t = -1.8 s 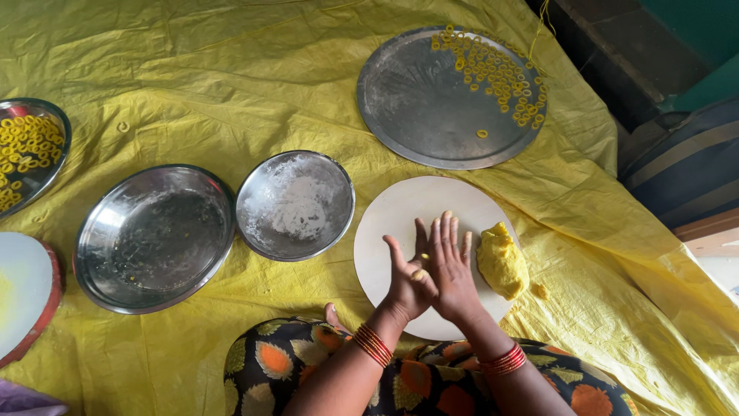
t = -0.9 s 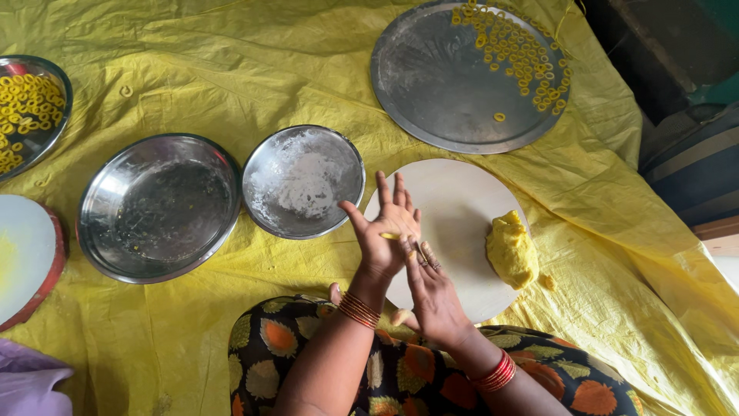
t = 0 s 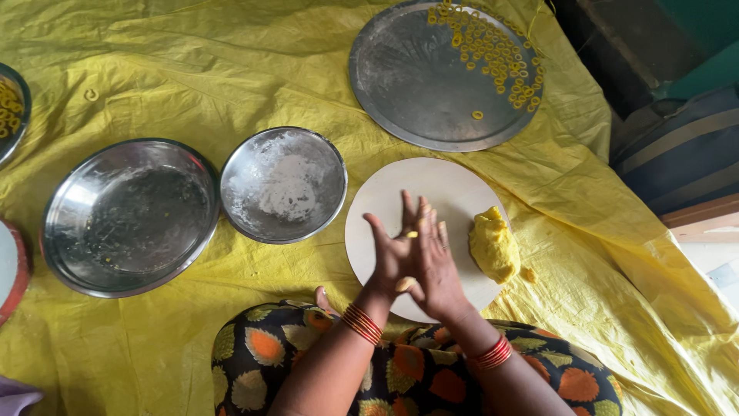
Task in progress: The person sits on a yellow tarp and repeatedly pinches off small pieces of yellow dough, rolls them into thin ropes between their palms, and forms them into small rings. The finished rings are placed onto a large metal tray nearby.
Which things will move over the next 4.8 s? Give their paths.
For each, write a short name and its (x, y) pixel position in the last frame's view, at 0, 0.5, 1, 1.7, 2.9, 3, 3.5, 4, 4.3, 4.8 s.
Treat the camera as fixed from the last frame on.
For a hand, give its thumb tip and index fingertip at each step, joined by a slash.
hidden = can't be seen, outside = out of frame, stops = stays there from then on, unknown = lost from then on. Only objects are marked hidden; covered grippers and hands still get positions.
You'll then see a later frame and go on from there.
small yellow dough piece: (412, 235) (385, 239) (397, 239) hidden hidden hidden hidden hidden (407, 233) (396, 241)
left hand: (359, 215)/(406, 188) (328, 208)/(374, 174) (355, 216)/(401, 186) (363, 216)/(407, 189) (346, 211)/(385, 177) (357, 216)/(393, 183) (340, 210)/(379, 179) (336, 211)/(378, 181) (363, 212)/(418, 190) (345, 209)/(398, 180)
right hand: (401, 287)/(422, 220) (435, 278)/(425, 229) (389, 289)/(406, 224) (395, 282)/(411, 214) (382, 296)/(394, 233) (387, 290)/(405, 226) (375, 302)/(388, 238) (369, 306)/(378, 246) (390, 275)/(414, 215) (425, 247)/(425, 230)

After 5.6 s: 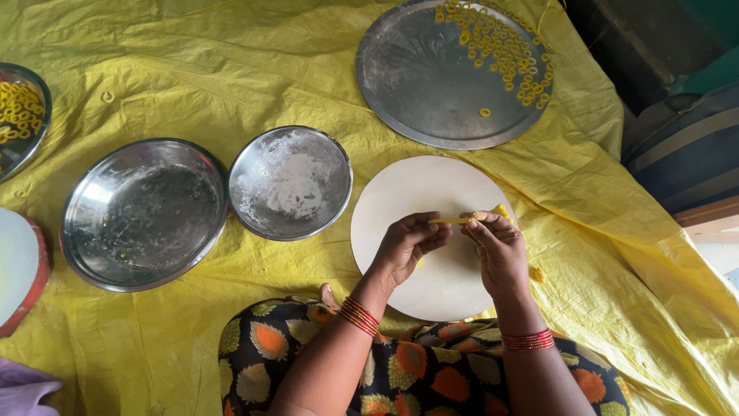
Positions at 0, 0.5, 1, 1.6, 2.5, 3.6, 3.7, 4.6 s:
small yellow dough piece: (450, 221) (450, 222) (455, 226) (448, 236) (445, 247) (448, 241) stops
left hand: (433, 227)/(440, 216) (435, 224)/(432, 210) (437, 226)/(438, 212) (441, 231)/(445, 227) (442, 246)/(442, 244) (439, 237)/(444, 234) (439, 238)/(443, 235) (436, 237)/(438, 240)
right hand: (476, 225)/(475, 216) (466, 226)/(470, 212) (467, 226)/(471, 215) (453, 238)/(452, 228) (450, 242)/(456, 224) (457, 239)/(454, 227) (457, 240)/(454, 229) (452, 243)/(449, 223)

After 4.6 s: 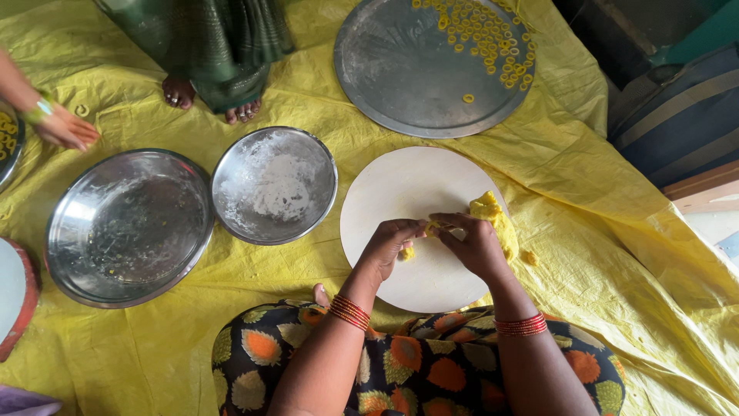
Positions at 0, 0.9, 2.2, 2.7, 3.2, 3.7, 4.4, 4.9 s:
small yellow dough piece: (431, 229) (434, 237) hidden hidden hidden (446, 153) (440, 77) (440, 77)
left hand: (423, 228)/(426, 231) (385, 206)/(385, 199) (416, 207)/(401, 190) (369, 192)/(359, 185) (373, 186)/(364, 179) (379, 191)/(369, 184) stops
right hand: (438, 233)/(434, 214) (430, 244)/(430, 235) (507, 212)/(511, 203) (467, 171)/(480, 164) (459, 153)/(466, 162) (450, 154)/(442, 151) (478, 94)/(473, 83) (501, 196)/(502, 183)

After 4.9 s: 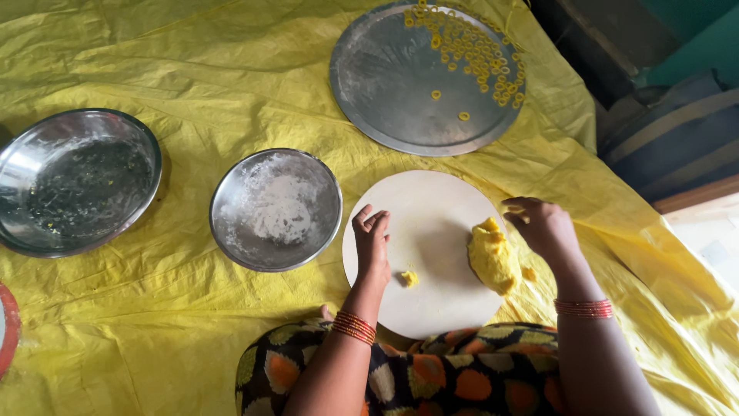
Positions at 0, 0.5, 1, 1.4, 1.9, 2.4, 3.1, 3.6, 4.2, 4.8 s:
small yellow dough piece: (409, 278) (409, 278) (420, 261) (429, 247) (431, 243) (436, 244) (418, 248) (417, 250) (436, 252) (438, 263)
left hand: (385, 215)/(372, 207) (391, 228)/(375, 217) (395, 232)/(384, 222) (415, 242)/(415, 231) (423, 244)/(424, 238) (426, 247)/(429, 241) (412, 247)/(422, 235) (416, 248)/(423, 235) (420, 247)/(425, 227) (431, 253)/(433, 249)
right hand: (504, 217)/(504, 204) (498, 244)/(497, 233) (406, 292)/(403, 282) (436, 247)/(432, 236) (431, 253)/(430, 234) (438, 250)/(437, 235) (505, 229)/(503, 228) (490, 253)/(489, 240) (440, 264)/(443, 247) (437, 266)/(436, 252)

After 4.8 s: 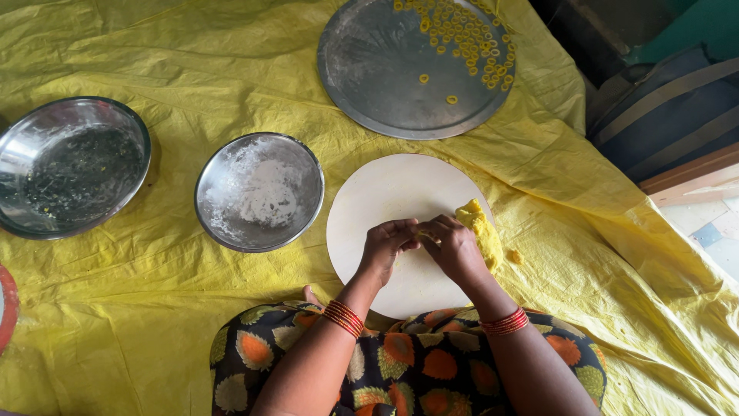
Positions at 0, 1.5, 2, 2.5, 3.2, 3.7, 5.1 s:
small yellow dough piece: (418, 236) (404, 227) (405, 229) hidden hidden hidden (364, 247)
left hand: (415, 229)/(417, 225) (400, 219)/(405, 219) (401, 225)/(403, 217) (376, 218)/(386, 202) (366, 225)/(407, 209) (355, 218)/(391, 195) (317, 207)/(354, 182)
right hand: (419, 240)/(418, 226) (485, 217)/(489, 204) (437, 223)/(432, 216) (405, 233)/(400, 224) (408, 224)/(426, 188) (395, 241)/(414, 198) (365, 285)/(373, 229)

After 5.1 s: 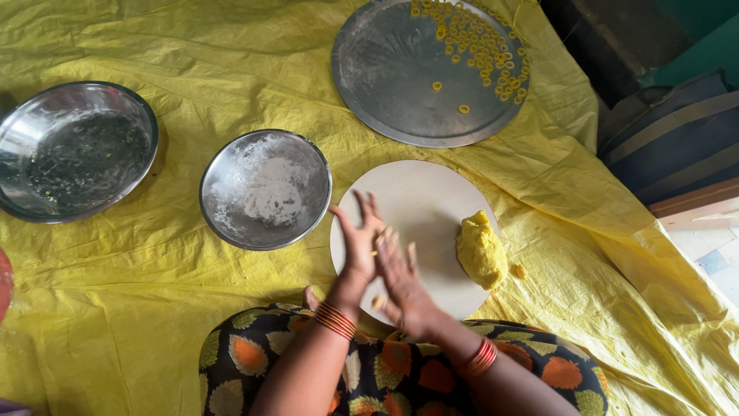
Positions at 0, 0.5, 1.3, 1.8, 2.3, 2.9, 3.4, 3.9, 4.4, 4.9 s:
small yellow dough piece: (375, 253) (394, 247) (385, 248) (388, 242) (383, 246) (378, 249) (382, 247) (387, 244) stops
left hand: (330, 210)/(367, 186) (351, 219)/(397, 197) (334, 217)/(383, 193) (346, 220)/(385, 191) (343, 220)/(385, 194) (327, 212)/(370, 182) (330, 210)/(365, 183) (331, 213)/(372, 185) (337, 211)/(394, 182) (340, 217)/(392, 190)
right hand: (376, 293)/(386, 236) (393, 270)/(408, 213) (440, 254)/(406, 215) (388, 293)/(397, 224) (379, 292)/(391, 224) (398, 296)/(395, 241) (370, 315)/(374, 249) (369, 316)/(376, 246) (406, 271)/(409, 212) (379, 282)/(388, 219)

